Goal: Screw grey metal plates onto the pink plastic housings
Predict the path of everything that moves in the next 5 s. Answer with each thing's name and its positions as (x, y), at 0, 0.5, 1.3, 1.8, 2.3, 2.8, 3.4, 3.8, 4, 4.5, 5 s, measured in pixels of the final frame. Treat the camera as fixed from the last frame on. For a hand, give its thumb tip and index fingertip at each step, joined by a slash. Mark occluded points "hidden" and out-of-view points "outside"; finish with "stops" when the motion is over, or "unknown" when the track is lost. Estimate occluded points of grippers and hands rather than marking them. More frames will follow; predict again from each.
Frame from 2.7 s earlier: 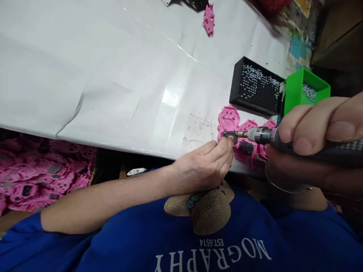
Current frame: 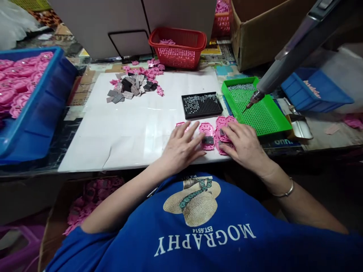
pink housing with grey plate: (181, 128) (150, 135) (134, 143) (134, 143) (134, 143) (134, 141) (131, 141) stops
pink housing with grey plate: (207, 136) (174, 135) (151, 138) stops
pink housing with grey plate: (223, 139) (198, 133) (169, 133) (170, 135) (169, 138) (167, 140) (167, 140) (167, 140) (167, 140) (165, 141) hidden
pink housing with grey plate: (223, 126) (199, 125) (192, 133) (187, 138) (184, 139) stops
pink housing with grey plate: (232, 126) hidden hidden (212, 141) (201, 143) (199, 143) (199, 143) (199, 143) (198, 143) (189, 140) (177, 136)
left hand: (202, 151)/(204, 135) (173, 150)/(176, 137) (185, 151)/(184, 133) (191, 154)/(186, 136) (172, 156)/(170, 139) (143, 151)/(139, 140) (144, 151)/(138, 145) stops
right hand: (219, 145)/(220, 127) (196, 144)/(191, 133) (196, 150)/(192, 136) (210, 152)/(214, 129) (203, 156)/(194, 137) (200, 157)/(191, 136) (200, 156)/(191, 135) (200, 156)/(191, 136) (200, 156)/(192, 136) (147, 147)/(139, 139) (141, 146)/(132, 130)

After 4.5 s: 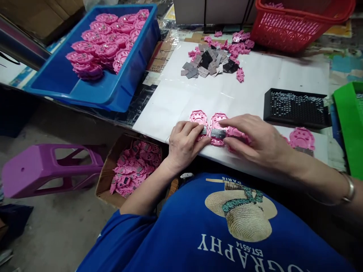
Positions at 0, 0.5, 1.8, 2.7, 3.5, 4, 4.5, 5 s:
pink housing with grey plate: (275, 148) (272, 141) (278, 148) (278, 151) stops
left hand: (211, 138)/(204, 127) (210, 137)/(204, 127) (231, 152)/(235, 132) (201, 76)/(203, 76) (204, 79)/(206, 82) (203, 83)/(206, 85) (201, 83)/(204, 84) (211, 138)/(207, 125)
right hand: (226, 139)/(218, 126) (211, 133)/(206, 112) (263, 163)/(269, 135) outside outside/(305, 9) (316, 0)/(324, 3) outside (200, 106)/(203, 104)

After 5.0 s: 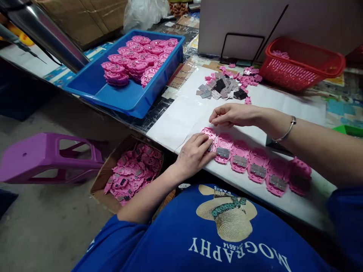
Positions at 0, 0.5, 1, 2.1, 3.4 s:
small pink plastic pegs: (212, 122) (208, 125) (205, 125) (230, 126) (229, 127)
left hand: (218, 155)/(215, 142) (215, 155)/(216, 142) (215, 154)/(215, 142) (232, 169)/(234, 158) (232, 168)/(233, 158)
right hand: (211, 124)/(214, 124) (205, 126)/(210, 127) (203, 127)/(209, 126) (230, 124)/(227, 123) (224, 126)/(233, 125)

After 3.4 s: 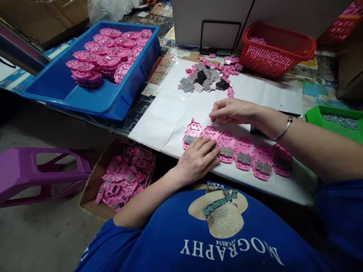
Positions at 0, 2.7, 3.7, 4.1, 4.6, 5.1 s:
small pink plastic pegs: (213, 119) (226, 123) (237, 118) (242, 117) hidden hidden
left hand: (219, 160)/(220, 150) (235, 168)/(235, 153) (229, 163)/(235, 155) (239, 168)/(243, 158) (245, 170)/(250, 160) (242, 171)/(247, 161)
right hand: (207, 119)/(216, 117) (222, 123)/(224, 124) (218, 130)/(220, 129) (244, 117)/(238, 118) (247, 130)/(239, 134) (241, 133)/(239, 138)

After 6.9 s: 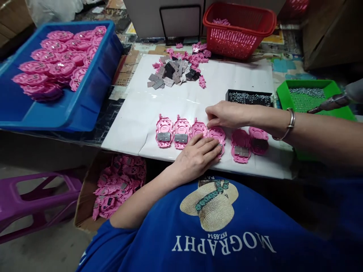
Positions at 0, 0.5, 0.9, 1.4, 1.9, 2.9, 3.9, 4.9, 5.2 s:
pink housing with grey plate: (259, 141) (259, 141) (259, 141) (259, 141) (259, 141) (259, 141) (256, 146) stops
small pink plastic pegs: hidden (234, 124) (239, 125) (237, 127) (246, 123) (266, 114) (260, 130) hidden hidden
left hand: (220, 159)/(223, 149) (237, 167)/(240, 152) (238, 163)/(241, 149) (236, 163)/(240, 150) (235, 163)/(240, 150) (241, 165)/(246, 152) (252, 164)/(258, 155) stops

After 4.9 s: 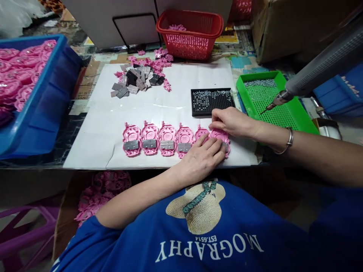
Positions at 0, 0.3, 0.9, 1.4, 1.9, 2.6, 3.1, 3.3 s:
small pink plastic pieces: hidden hidden hidden hidden (161, 65) (164, 69) (135, 82) (117, 89)
left hand: (220, 157)/(226, 148) (220, 158)/(227, 148) (162, 96)/(164, 92) (121, 72)/(128, 75) (125, 75)/(131, 77) (131, 78)/(136, 81) (111, 68)/(131, 77) (106, 66)/(128, 76)
right hand: (211, 125)/(215, 125) (211, 122)/(215, 123) (144, 50)/(149, 62) (188, 11)/(185, 17) (163, 56)/(155, 53) (164, 67)/(167, 70) unknown

